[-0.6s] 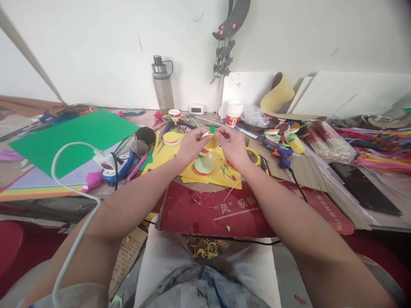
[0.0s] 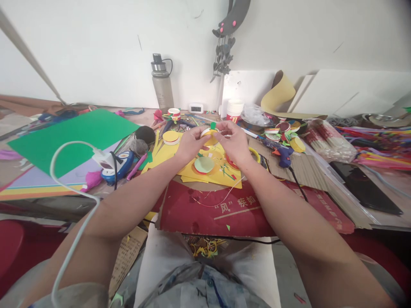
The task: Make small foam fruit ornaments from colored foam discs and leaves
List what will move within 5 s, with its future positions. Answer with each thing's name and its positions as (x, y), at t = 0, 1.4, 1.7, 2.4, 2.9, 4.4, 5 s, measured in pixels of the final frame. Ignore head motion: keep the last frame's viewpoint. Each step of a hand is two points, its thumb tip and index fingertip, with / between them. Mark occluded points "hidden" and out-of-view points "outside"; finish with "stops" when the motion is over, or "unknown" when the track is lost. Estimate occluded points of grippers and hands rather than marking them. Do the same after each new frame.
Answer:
yellow foam disc with green leaf: (210, 138) (215, 154) stops
light green disc with white rim: hidden (203, 129) (198, 132) (192, 126) (189, 125) (191, 128) (191, 129)
large scissors with red and yellow handles: (235, 157) (235, 157) (235, 157) (228, 139) (220, 138) (225, 141) (228, 141)
left hand: (214, 136)/(212, 135) (201, 123)/(204, 122) (195, 118)/(196, 127) (196, 123)/(193, 123) (194, 122)/(192, 120) (199, 119)/(196, 125) (198, 120)/(196, 125)
right hand: (214, 133)/(214, 129) (228, 136)/(225, 137) (233, 134)/(233, 137) (234, 148)/(232, 136) (230, 153)/(225, 138) (234, 154)/(228, 138) (235, 153)/(232, 137)

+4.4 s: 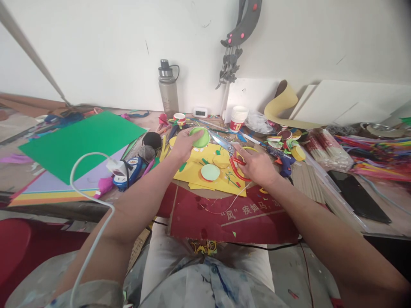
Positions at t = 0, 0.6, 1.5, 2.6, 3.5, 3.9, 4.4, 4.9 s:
yellow foam disc with green leaf: (221, 161) (221, 161) (221, 161) (221, 161) (221, 161) (219, 159) (217, 133) (215, 143)
light green disc with white rim: (200, 137) (199, 138) (202, 140) (208, 144) (200, 136) (196, 138) (199, 138) hidden
large scissors with red and yellow handles: (232, 151) (236, 153) (237, 153) (234, 151) (237, 152) (252, 160) stops
left hand: (208, 130)/(203, 134) (207, 131)/(204, 134) (210, 135)/(205, 136) (212, 140)/(213, 138) (202, 129)/(202, 128) (198, 128)/(195, 130) (202, 130)/(200, 134) (213, 136)/(212, 134)
right hand: (238, 162)/(233, 145) (240, 161)/(237, 145) (243, 160)/(237, 146) (225, 144)/(222, 143) (236, 143)/(235, 143) (219, 165)/(223, 157) (225, 132)/(221, 130) (222, 138)/(221, 137)

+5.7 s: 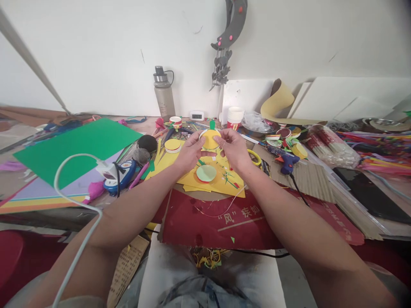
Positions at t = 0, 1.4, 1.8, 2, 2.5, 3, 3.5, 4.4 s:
left hand: (209, 137)/(210, 135) (204, 131)/(208, 136) (206, 132)/(208, 139) (209, 134)/(210, 139) (213, 139)/(213, 139) (217, 144)/(210, 142) (216, 141)/(207, 142) (214, 144)/(211, 143)
right hand: (210, 136)/(217, 137) (214, 137)/(219, 137) (212, 140)/(217, 138) (217, 140)/(218, 138) (214, 142)/(215, 137) (214, 140)/(215, 141) (211, 141)/(212, 138) (214, 145)/(215, 136)

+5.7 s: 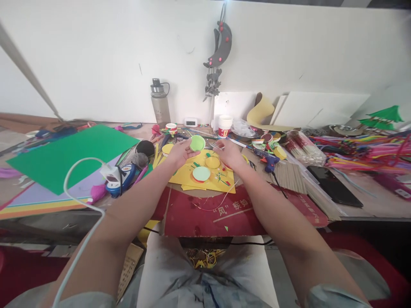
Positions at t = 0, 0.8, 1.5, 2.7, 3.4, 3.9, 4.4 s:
blue hot glue gun: (270, 160) (283, 151) (212, 142) (217, 145) (220, 144) stops
right hand: (214, 149)/(215, 147) (272, 157)/(274, 154) (215, 154)/(215, 146) (218, 155)/(218, 150) (220, 155)/(219, 147) stops

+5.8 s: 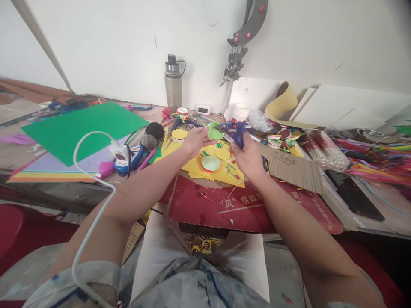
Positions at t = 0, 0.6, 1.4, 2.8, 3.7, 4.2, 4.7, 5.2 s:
yellow foam disc with green leaf: (222, 153) (222, 153) (222, 153) (222, 153) (228, 147) (233, 132) (223, 137) (224, 138)
blue hot glue gun: (238, 133) (238, 134) (237, 133) hidden (302, 167) stops
left hand: (208, 126)/(213, 130) (206, 123)/(211, 126) (208, 123)/(211, 127) (204, 122)/(206, 125) (205, 123)/(206, 128) (212, 125)/(211, 131) (221, 128)/(221, 135) (226, 137)/(224, 137)

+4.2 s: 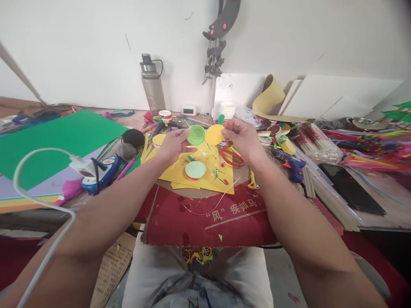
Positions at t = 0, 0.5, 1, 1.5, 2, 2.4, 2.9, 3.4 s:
yellow foam disc with green leaf: (215, 134) (206, 141) (206, 142) stops
left hand: (193, 127)/(193, 134) (203, 131)/(204, 138) (209, 140)/(207, 140) (208, 142)/(207, 142) (209, 142)/(207, 143) (207, 139)/(205, 142) (209, 140)/(202, 144) (210, 144)/(208, 144)
right hand: (218, 131)/(222, 129) (210, 137)/(210, 135) (215, 140)/(212, 136) (210, 141)/(213, 137) (207, 141)/(214, 140) (207, 142)/(213, 143) stops

